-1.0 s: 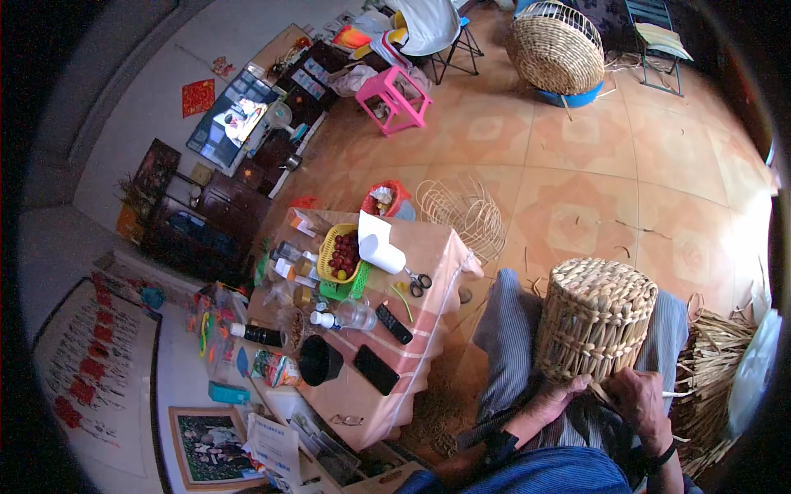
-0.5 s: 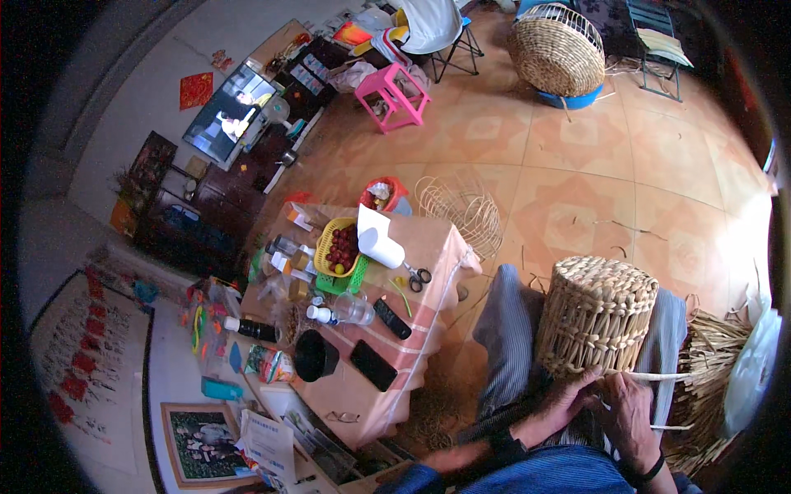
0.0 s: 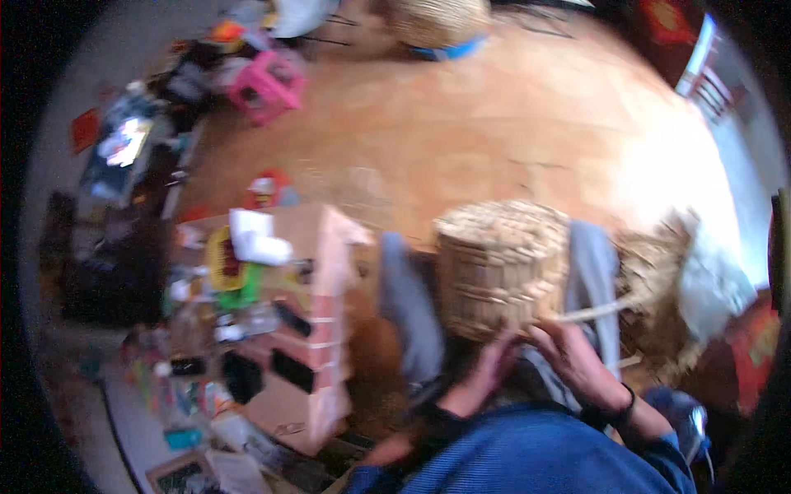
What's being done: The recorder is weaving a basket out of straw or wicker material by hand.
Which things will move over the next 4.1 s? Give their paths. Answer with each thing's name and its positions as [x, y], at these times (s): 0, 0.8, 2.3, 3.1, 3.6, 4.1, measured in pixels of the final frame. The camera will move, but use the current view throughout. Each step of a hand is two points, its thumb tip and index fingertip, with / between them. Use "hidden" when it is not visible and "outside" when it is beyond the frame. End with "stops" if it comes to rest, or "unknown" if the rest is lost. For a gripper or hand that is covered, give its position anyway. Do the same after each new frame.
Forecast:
straw weaving strand: [591, 312] [580, 319] [613, 310] [609, 319] stops
left hand: [507, 325]/[520, 322] [492, 320]/[499, 301] [520, 329]/[523, 311] [520, 336]/[521, 315] [528, 325]/[529, 301] unknown
right hand: [530, 335]/[528, 334] [525, 351]/[522, 348] [546, 310]/[554, 312] [541, 326]/[544, 317] [549, 322]/[549, 315] [545, 313]/[552, 309]

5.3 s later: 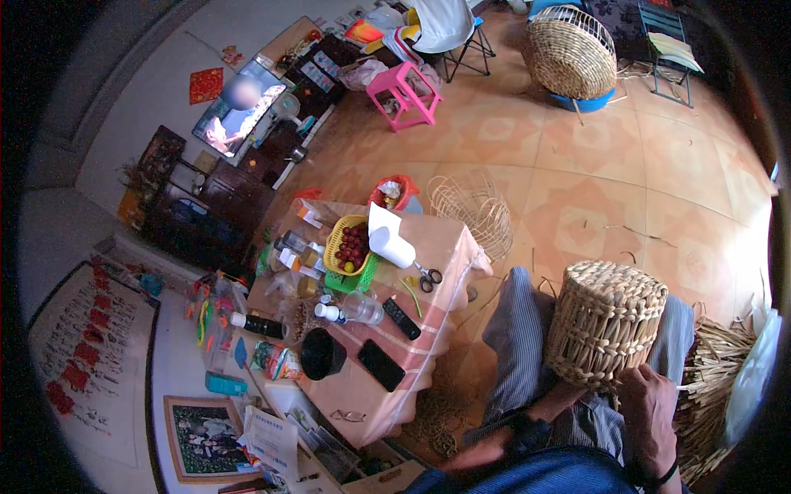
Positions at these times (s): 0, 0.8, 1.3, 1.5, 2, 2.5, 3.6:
small woven straw basket: [604, 324] [606, 325] [605, 325] [604, 325] [603, 324] [588, 326] [595, 323]
straw weaving strand: [684, 388] [683, 388] [682, 388] [679, 400] [675, 410] [653, 387] [675, 393]
left hand: [599, 379]/[604, 360] [598, 380]/[604, 358] [596, 380]/[601, 356] [596, 382]/[602, 357] [596, 384]/[601, 357] [582, 380]/[592, 357] [575, 394]/[570, 357]
right hand: [628, 389]/[626, 382] [630, 373]/[632, 375] [630, 377]/[634, 372] [628, 379]/[632, 374] [627, 382]/[630, 369] [691, 394]/[694, 388] [621, 387]/[628, 386]

